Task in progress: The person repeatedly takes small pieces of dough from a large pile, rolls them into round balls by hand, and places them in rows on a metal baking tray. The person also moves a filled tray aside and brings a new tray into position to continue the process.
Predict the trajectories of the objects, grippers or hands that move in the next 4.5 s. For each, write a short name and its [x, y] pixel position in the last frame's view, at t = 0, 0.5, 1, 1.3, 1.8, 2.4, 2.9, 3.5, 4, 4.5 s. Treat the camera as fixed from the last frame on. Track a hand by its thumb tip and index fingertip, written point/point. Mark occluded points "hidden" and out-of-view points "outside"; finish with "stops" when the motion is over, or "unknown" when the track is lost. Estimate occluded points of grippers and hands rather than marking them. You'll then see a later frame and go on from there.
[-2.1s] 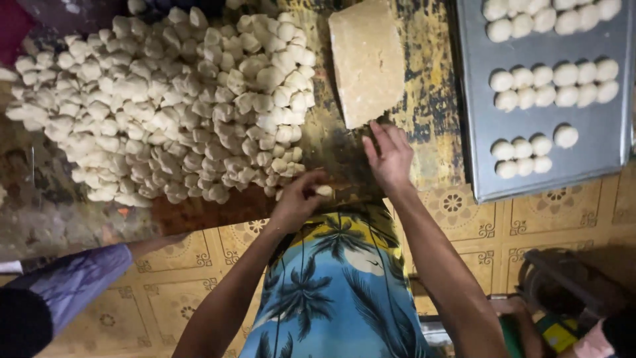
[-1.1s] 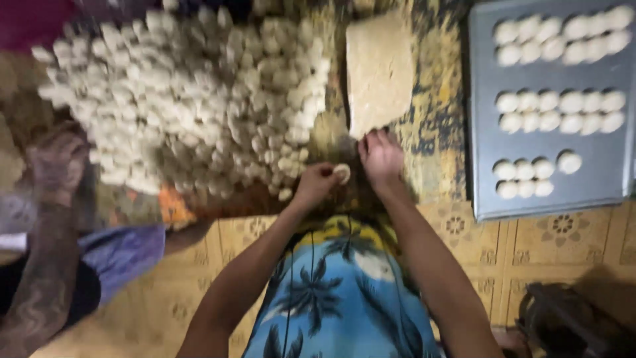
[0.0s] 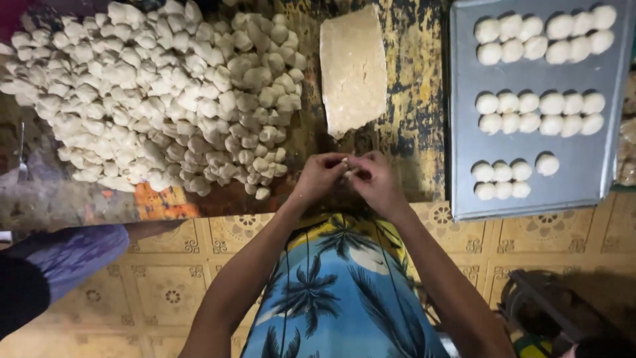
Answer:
small white dough ball: [347, 167] [350, 182] [347, 185] [441, 181] [564, 181] [545, 183] stops
small white dough ball: hidden hidden hidden hidden [332, 156] [307, 186] [333, 161] [336, 170] [350, 176] [368, 177]
left hand: [349, 170]/[352, 157] [345, 185]/[349, 178] [339, 179]/[347, 155] [298, 150]/[301, 134] [320, 162]/[311, 150] [311, 193]/[313, 181] [335, 161]/[333, 153] [344, 173]/[346, 159] [349, 181]/[354, 165] [359, 195]/[366, 175]
right hand: [351, 175]/[348, 158] [351, 182]/[353, 177] [349, 188]/[352, 178] [439, 188]/[442, 181] [551, 189]/[562, 185] [343, 132]/[348, 135] [356, 161]/[353, 154] [345, 172]/[345, 162] [355, 176]/[353, 166] [361, 182]/[361, 176]

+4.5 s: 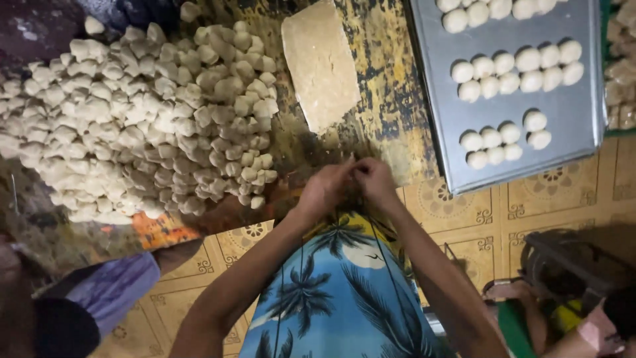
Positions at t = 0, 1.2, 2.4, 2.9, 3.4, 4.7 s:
small white dough ball: [353, 166] [551, 108] [554, 114] stops
small white dough ball: hidden hidden [304, 171] [324, 148] [327, 155] [348, 175]
left hand: [350, 186]/[353, 165] [327, 157]/[331, 154] [304, 176]/[304, 165] [324, 155]/[321, 143] [325, 166]/[325, 149] [336, 161]/[339, 146]
right hand: [351, 172]/[349, 167] [558, 122]/[548, 119] [319, 146]/[322, 145] [336, 156]/[330, 146] [324, 162]/[322, 151] [351, 176]/[357, 169]

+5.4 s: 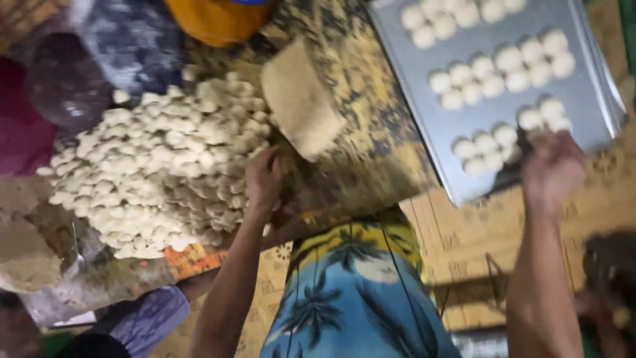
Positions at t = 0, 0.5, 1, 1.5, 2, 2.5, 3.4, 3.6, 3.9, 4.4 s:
small white dough ball: [272, 124] [272, 127] [302, 211] [318, 170] [321, 177] [333, 181] [337, 191] [335, 197] [557, 130] [561, 105]
left hand: [277, 158]/[279, 145] [262, 138]/[253, 138] [292, 219]/[288, 201] [305, 179]/[306, 170] [304, 192]/[305, 175] [322, 189]/[321, 178] [318, 200]/[319, 179] [311, 184]/[311, 171] [320, 194]/[325, 181] [264, 176]/[266, 168]
right hand: [542, 145]/[541, 136] [328, 178]/[326, 174] [299, 159]/[305, 162] [303, 194]/[296, 181] [304, 188]/[302, 181] [326, 191]/[321, 186] [330, 194]/[329, 188] [329, 202]/[333, 196] [526, 130]/[524, 128] [542, 126]/[539, 120]

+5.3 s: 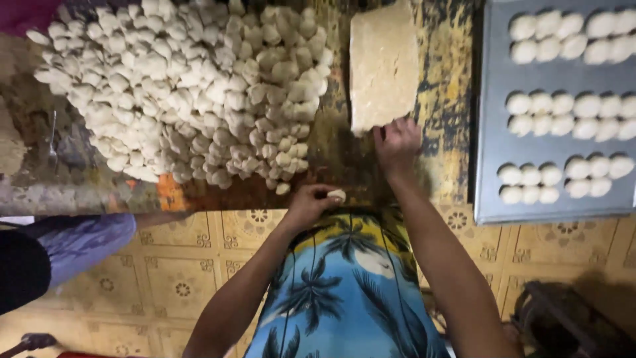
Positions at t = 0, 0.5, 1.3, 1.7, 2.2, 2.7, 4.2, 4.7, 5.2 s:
small white dough ball: [337, 195] [373, 150] [374, 163] [386, 172] [392, 173] [466, 179] hidden hidden hidden
left hand: [340, 198]/[338, 187] [376, 157]/[373, 145] [374, 173]/[377, 158] [385, 176]/[389, 167] [394, 199]/[402, 169] [384, 169]/[392, 158] [280, 184]/[288, 174] [227, 210]/[231, 207] [160, 221]/[158, 214]
right hand: [377, 122]/[385, 128] [390, 160]/[388, 149] [373, 172]/[375, 158] [390, 181]/[388, 169] [391, 182]/[391, 174] [466, 183]/[466, 178] [351, 200]/[346, 194] unknown

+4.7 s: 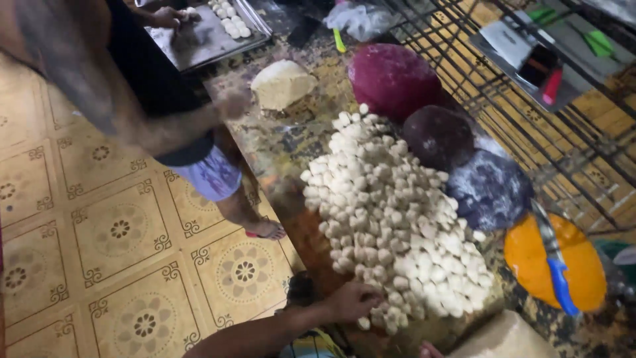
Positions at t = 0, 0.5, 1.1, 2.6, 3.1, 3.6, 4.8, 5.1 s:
left hand: [375, 302]/[378, 304] [328, 246]/[332, 243] [339, 185]/[344, 183] unknown

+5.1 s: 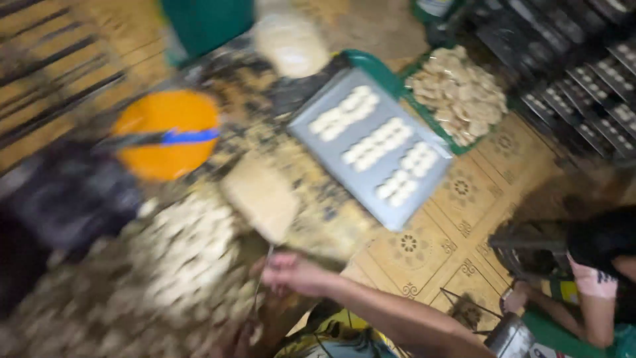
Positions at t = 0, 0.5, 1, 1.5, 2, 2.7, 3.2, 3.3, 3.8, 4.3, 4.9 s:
metal fork: [265, 271] [388, 167] [342, 94] [340, 81] [358, 74] [387, 64] [352, 94] [337, 99] [377, 127] [412, 108] [442, 97]
left hand: [264, 327]/[259, 314] [314, 245]/[315, 240] [364, 190]/[355, 192] [373, 175]/[365, 177] [370, 179]/[365, 182] [369, 182]/[364, 186] [362, 191]/[355, 194] [359, 192]/[353, 197] [362, 195]/[355, 199] [380, 189]/[377, 193] [384, 182]/[379, 188]
right hand: [262, 277]/[254, 272] [369, 171]/[359, 178] [331, 101]/[331, 111] [332, 94]/[335, 99] [369, 74]/[369, 77] [375, 70]/[367, 76] [342, 102]/[347, 108] [330, 109]/[331, 113] [363, 134]/[359, 134] [405, 112]/[405, 119] [437, 102]/[429, 110]

